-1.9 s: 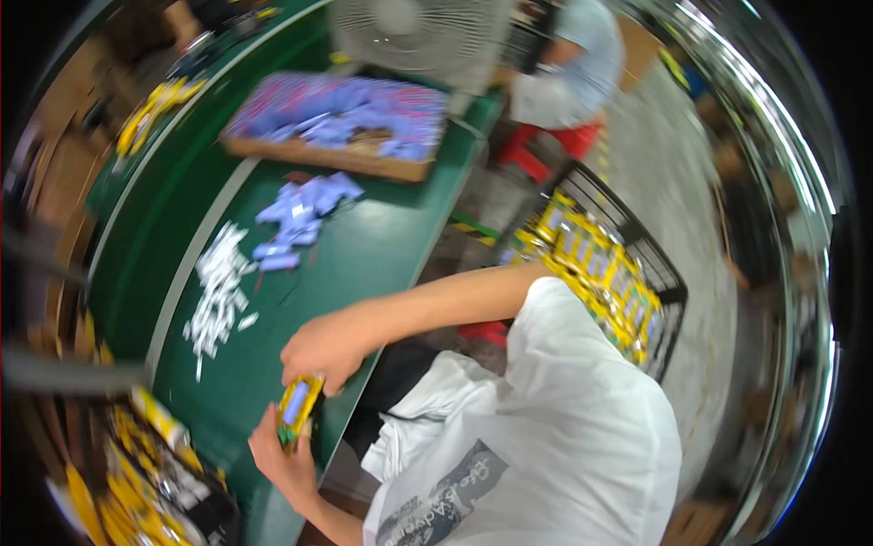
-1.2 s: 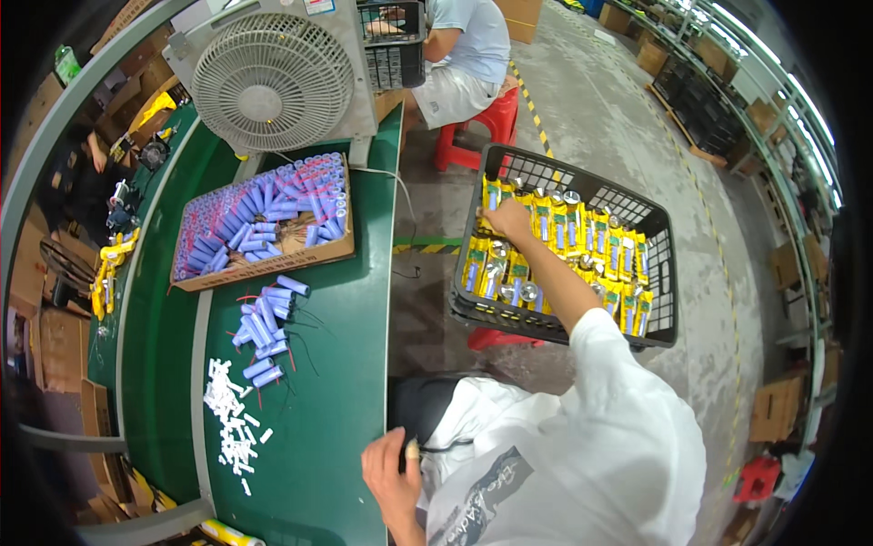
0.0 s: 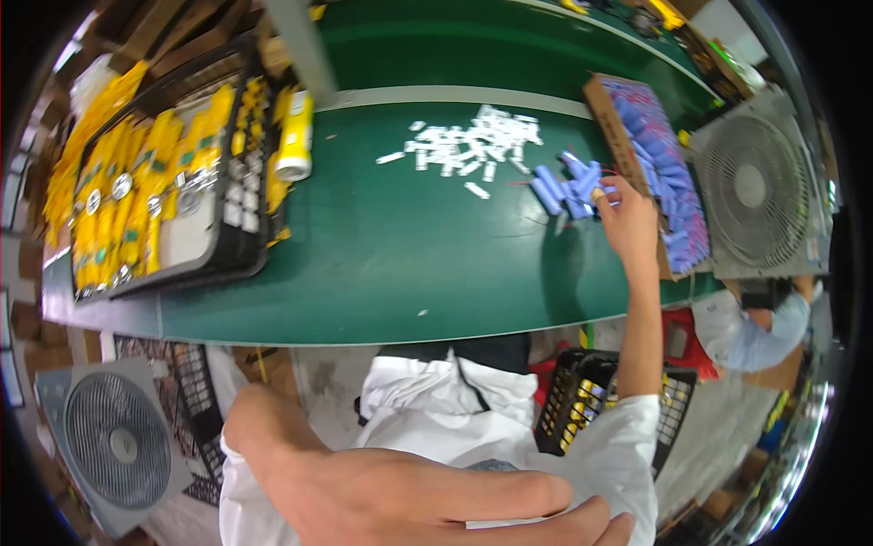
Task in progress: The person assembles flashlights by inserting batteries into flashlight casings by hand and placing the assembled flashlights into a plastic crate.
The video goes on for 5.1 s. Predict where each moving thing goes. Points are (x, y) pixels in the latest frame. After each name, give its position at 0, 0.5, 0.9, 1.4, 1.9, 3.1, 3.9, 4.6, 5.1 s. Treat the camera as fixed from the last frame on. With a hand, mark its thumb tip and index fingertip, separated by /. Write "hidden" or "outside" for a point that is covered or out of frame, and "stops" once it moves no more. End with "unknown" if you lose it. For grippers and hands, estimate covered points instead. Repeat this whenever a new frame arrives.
yellow flashlight casing: hidden hidden hidden (222, 106) (207, 29) (461, 264) (447, 270) stops
yellow flashlight casing: hidden hidden hidden (241, 101) (244, 49) (373, 159) stops
purple battery with wires: hidden (603, 197) (621, 213) (592, 204) (589, 203) (537, 244) (470, 267) stops
purple battery with wires: hidden hidden (584, 282) (575, 265) stops
left hand: outside/(609, 536) (275, 248)/(260, 200) (252, 110)/(222, 101) (233, 133)/(203, 110) (208, 105)/(194, 75) (450, 278)/(454, 252) (441, 271)/(440, 264) (437, 273)/(431, 268) (434, 274)/(429, 269)
right hand: (597, 197)/(605, 189) (595, 208)/(604, 191) (616, 222)/(619, 204) (585, 219)/(591, 204) (585, 219)/(591, 203) (530, 258)/(526, 234) (480, 281)/(478, 259) (479, 279)/(473, 262) (475, 281)/(468, 260)

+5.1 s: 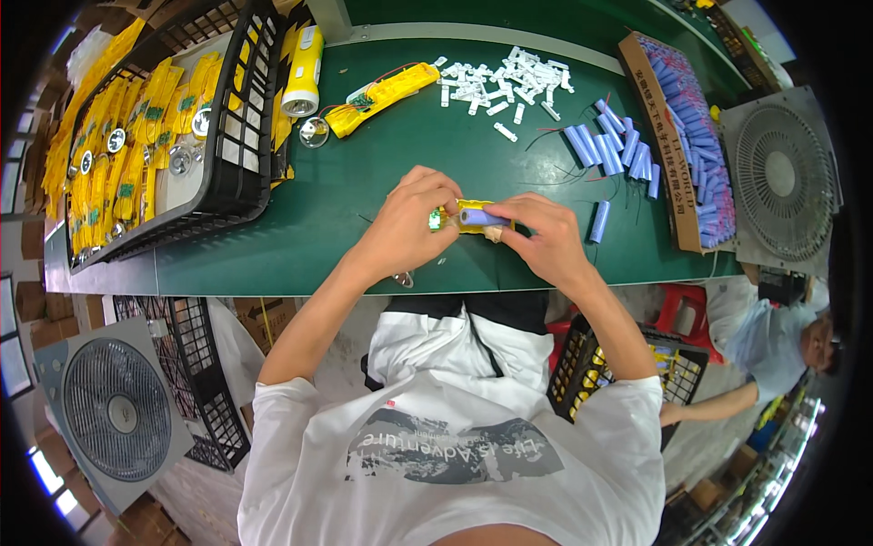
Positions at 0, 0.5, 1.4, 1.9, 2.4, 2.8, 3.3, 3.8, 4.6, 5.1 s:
yellow flashlight casing: (464, 218) (448, 219) (455, 217) (455, 218) (455, 215) (446, 214) (444, 220) (443, 219) (446, 207) (495, 273)
purple battery with wires: (484, 217) (465, 214) (473, 216) (470, 216) (468, 214) (471, 216) (474, 218) (472, 216) (455, 209) (500, 272)
small white plastic piece: (505, 132) (505, 132) (505, 132) (505, 132) (496, 138) (481, 133) (538, 165) (500, 214) hidden hidden
left hand: (450, 222)/(445, 216) (432, 222)/(436, 212) (443, 230)/(444, 211) (443, 229)/(445, 210) (444, 224)/(442, 209) (487, 228)/(493, 211) (489, 218)/(483, 210) (485, 210)/(477, 204) (474, 203)/(472, 194) (447, 203)/(449, 157)
right hand: (495, 231)/(488, 207) (484, 231)/(476, 211) (492, 233)/(472, 212) (486, 236)/(462, 214) (511, 147)/(516, 135) (497, 137)/(494, 127) (545, 183)/(548, 165) (514, 234)/(511, 220) (488, 242)/(495, 229) (520, 292)/(536, 276)

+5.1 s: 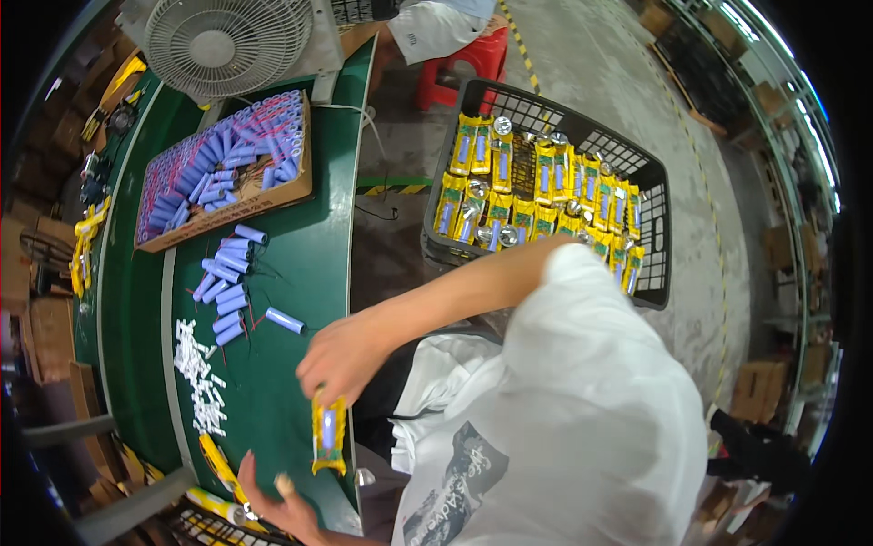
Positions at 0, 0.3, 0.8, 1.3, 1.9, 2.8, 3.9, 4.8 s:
yellow flashlight casing: (329, 434) (496, 132) (533, 166) hidden hidden hidden hidden hidden
yellow flashlight casing: (222, 468) (215, 463) (221, 474) (241, 454) (270, 490) (286, 475) (298, 471) (295, 470)
purple battery with wires: (329, 429) (516, 147) hidden hidden hidden hidden hidden hidden
purple battery with wires: (284, 321) (284, 321) (284, 321) (284, 321) (284, 321) (266, 398) (284, 464) (260, 448)
left hand: (275, 471)/(249, 457) (236, 476)/(225, 468) (250, 490)/(246, 487) (274, 491)/(251, 494) (278, 493)/(246, 499) (284, 462)/(283, 467) (296, 479)/(290, 479) (299, 478)/(293, 480)
right hand: (353, 400)/(336, 390) (523, 186)/(534, 179) (503, 188)/(526, 194) (385, 214)/(385, 195) (262, 318)/(253, 294) (266, 391)/(248, 373) (293, 457)/(279, 459) (274, 449)/(262, 445)

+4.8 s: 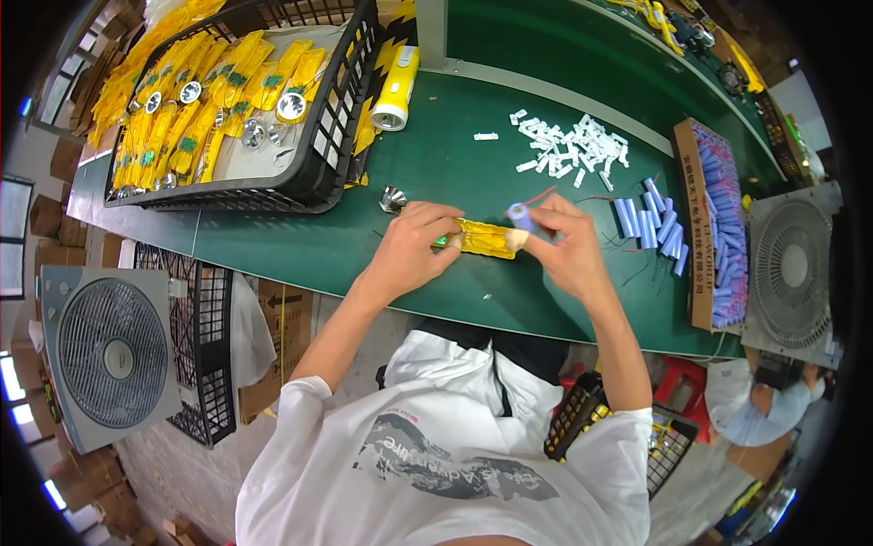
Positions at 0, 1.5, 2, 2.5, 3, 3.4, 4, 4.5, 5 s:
yellow flashlight casing: (464, 238) (466, 241) (468, 240) (470, 241) (491, 254) (491, 257) (491, 254) (488, 262) (486, 263)
purple battery with wires: (524, 221) (479, 239) (485, 240) (483, 241) (502, 251) (505, 254) (503, 253) (497, 262) (501, 263)
small white plastic piece: (486, 136) (486, 136) (490, 139) (558, 256) (547, 243) (536, 245) (533, 241) hidden hidden
left hand: (455, 242)/(453, 233) (455, 247)/(457, 229) (463, 247)/(462, 230) (458, 245)/(459, 229) (480, 263)/(479, 247) (480, 265)/(480, 250) (479, 264)/(479, 248) (468, 271)/(475, 257) (473, 274)/(484, 261)
right hand: (516, 236)/(515, 217) (489, 180)/(491, 159) (506, 150)/(506, 143) (565, 263)/(564, 247) (556, 246)/(554, 239) (541, 247)/(538, 242) (536, 247)/(535, 226) (537, 256)/(538, 246) (531, 254)/(535, 245)

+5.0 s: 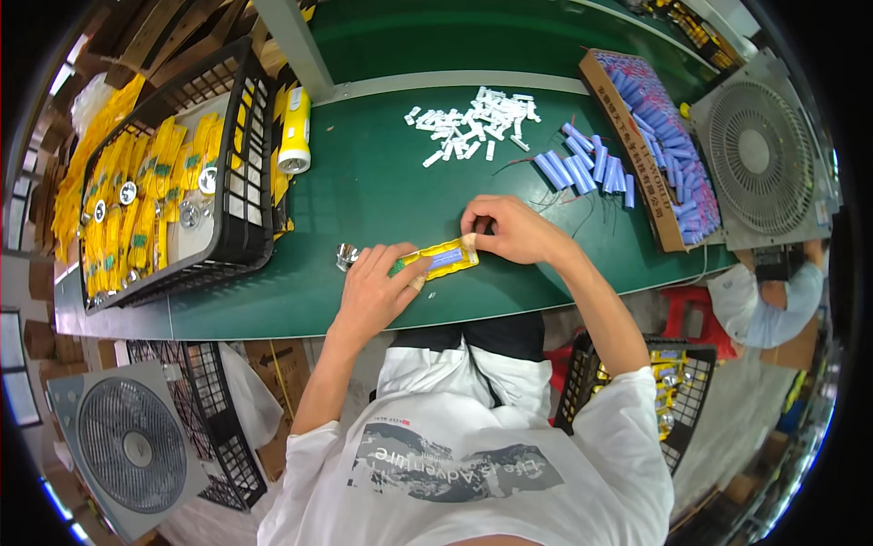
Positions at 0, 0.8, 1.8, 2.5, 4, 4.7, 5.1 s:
yellow flashlight casing: (428, 263) (546, 334) hidden hidden hidden hidden hidden
yellow flashlight casing: hidden hidden hidden hidden (111, 216) (110, 173) (135, 123)
yellow flashlight casing: hidden hidden hidden hidden (141, 247) (125, 221) (167, 165)
purple battery with wires: (443, 258) (551, 340) hidden hidden hidden hidden hidden
purple battery with wires: hidden hidden hidden hidden (590, 174) (627, 143) (431, 164)
left hand: (420, 278)/(425, 261) (519, 331)/(557, 323) (398, 223)/(404, 208) (241, 127)/(232, 120) (113, 245)/(99, 217) (97, 199)/(90, 176) (137, 170)/(114, 146)
right hand: (470, 240)/(472, 230) (570, 356)/(562, 335) (590, 514)/(591, 521) (536, 228)/(530, 199) (591, 188)/(601, 179) (624, 153)/(628, 140) (390, 191)/(410, 157)

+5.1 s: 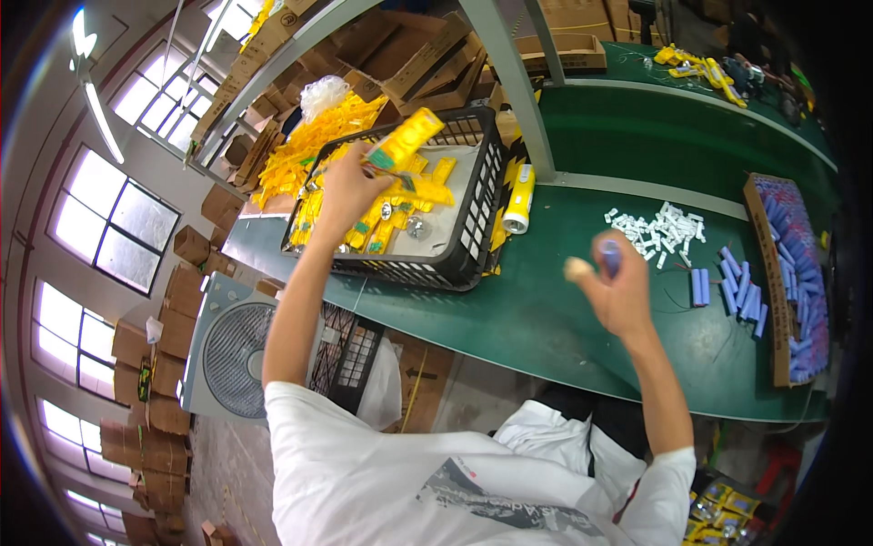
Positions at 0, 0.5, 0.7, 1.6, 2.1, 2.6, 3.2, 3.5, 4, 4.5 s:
yellow flashlight casing: (398, 145) (512, 152) (574, 206) (637, 323) (635, 327) (634, 330) stops
yellow flashlight casing: (420, 187) (496, 212) (560, 276) (617, 287) stops
purple battery with wires: (610, 257) (559, 237) (600, 278) (699, 356) (683, 346) (692, 341) (672, 318) (652, 330) stops
left hand: (392, 179)/(376, 153) (469, 207)/(466, 161) (543, 246)/(538, 205) (635, 339)/(640, 310) (642, 344)/(638, 328) (648, 336)/(641, 333) (633, 336)/(633, 328) (632, 335)/(630, 330) (625, 336)/(626, 329) (624, 337)/(627, 327)
right hand: (577, 268)/(597, 247) (523, 286)/(546, 226) (565, 303)/(585, 269) (694, 349)/(699, 335) (683, 348)/(691, 335) (690, 342)/(699, 330) (663, 332)/(669, 319) (659, 336)/(664, 322) (657, 345)/(653, 326) (661, 345)/(643, 327)

